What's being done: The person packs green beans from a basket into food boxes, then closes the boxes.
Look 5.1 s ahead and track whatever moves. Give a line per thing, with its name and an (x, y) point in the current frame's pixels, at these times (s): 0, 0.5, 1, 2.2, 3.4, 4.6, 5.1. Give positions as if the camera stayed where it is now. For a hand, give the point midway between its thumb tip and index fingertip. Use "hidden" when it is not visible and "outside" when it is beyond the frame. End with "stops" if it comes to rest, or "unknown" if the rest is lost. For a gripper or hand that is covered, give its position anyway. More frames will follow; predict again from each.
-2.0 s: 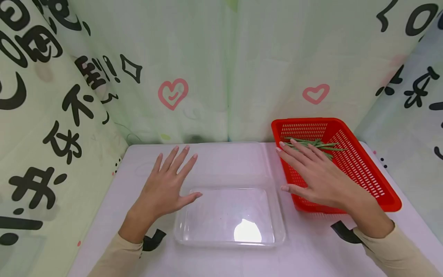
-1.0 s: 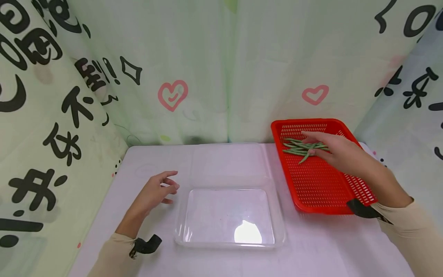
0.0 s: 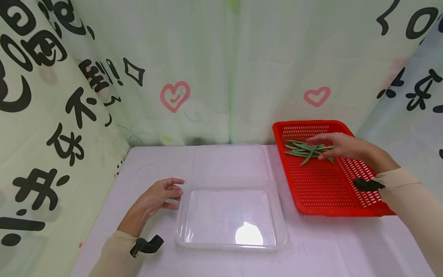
green bean: (312, 152) (312, 152) (312, 152) (313, 150) (305, 150) (276, 170) (263, 180)
right hand: (315, 150) (313, 150) (316, 150) (317, 151) (308, 151) (282, 171) (271, 182)

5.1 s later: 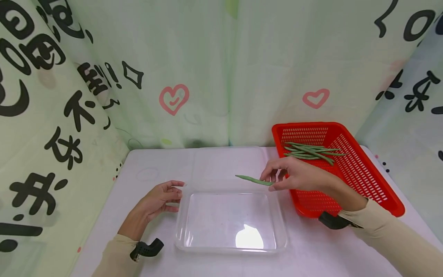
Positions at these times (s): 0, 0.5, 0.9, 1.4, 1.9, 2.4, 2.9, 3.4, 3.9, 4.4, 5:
green bean: (263, 182) (252, 193) (241, 204) (227, 217) (236, 240) stops
right hand: (271, 185) (261, 195) (251, 205) (239, 218) (254, 196) (269, 176) (282, 159) (291, 150) (299, 147) (306, 148) (308, 150)

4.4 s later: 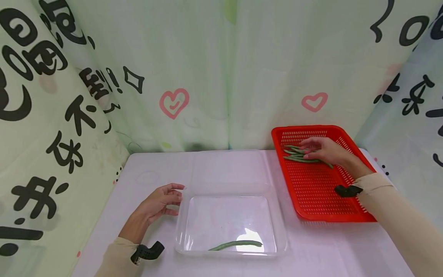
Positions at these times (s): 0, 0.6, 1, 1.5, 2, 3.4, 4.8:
green bean: (311, 155) (311, 155) (311, 156) (311, 157) (310, 155) (289, 159) (260, 182)
right hand: (305, 151) (308, 152) (311, 156) (311, 157) (311, 154) (293, 158) (265, 182)

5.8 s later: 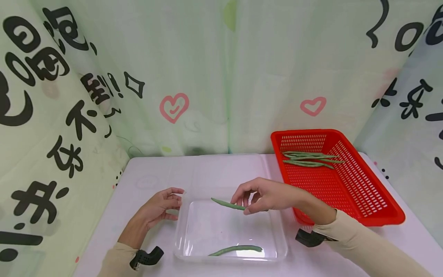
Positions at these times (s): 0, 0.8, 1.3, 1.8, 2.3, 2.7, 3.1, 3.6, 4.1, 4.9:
green bean: (239, 207) (233, 244) stops
right hand: (244, 207) (247, 203) (268, 177) (283, 164) (294, 158) (297, 154) (300, 152) (303, 155) (310, 157) (313, 159)

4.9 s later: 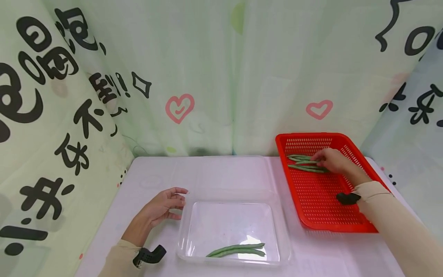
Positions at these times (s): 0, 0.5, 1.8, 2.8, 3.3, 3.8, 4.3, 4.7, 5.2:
green bean: (318, 162) (317, 160) (300, 168) (274, 182) (263, 194) (253, 203) (242, 216) (236, 238) (236, 238)
right hand: (318, 162) (316, 159) (301, 169) (275, 183) (264, 195) (255, 204) (245, 217) (247, 209) (264, 187)

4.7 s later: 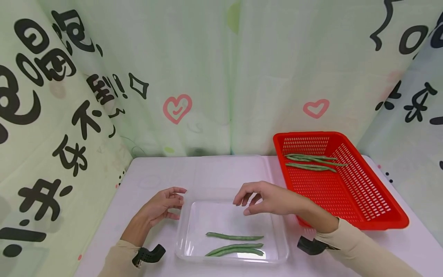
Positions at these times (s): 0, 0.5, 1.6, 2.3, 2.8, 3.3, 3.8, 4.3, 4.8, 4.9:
green bean: (322, 162) (322, 162) (322, 162) (322, 162) (322, 162) (322, 162) (322, 162) (318, 166) (314, 168) (313, 167)
right hand: (245, 207) (262, 186) (292, 162) (305, 156) (307, 155) (310, 158) (311, 160) (313, 164) (316, 168) (316, 168)

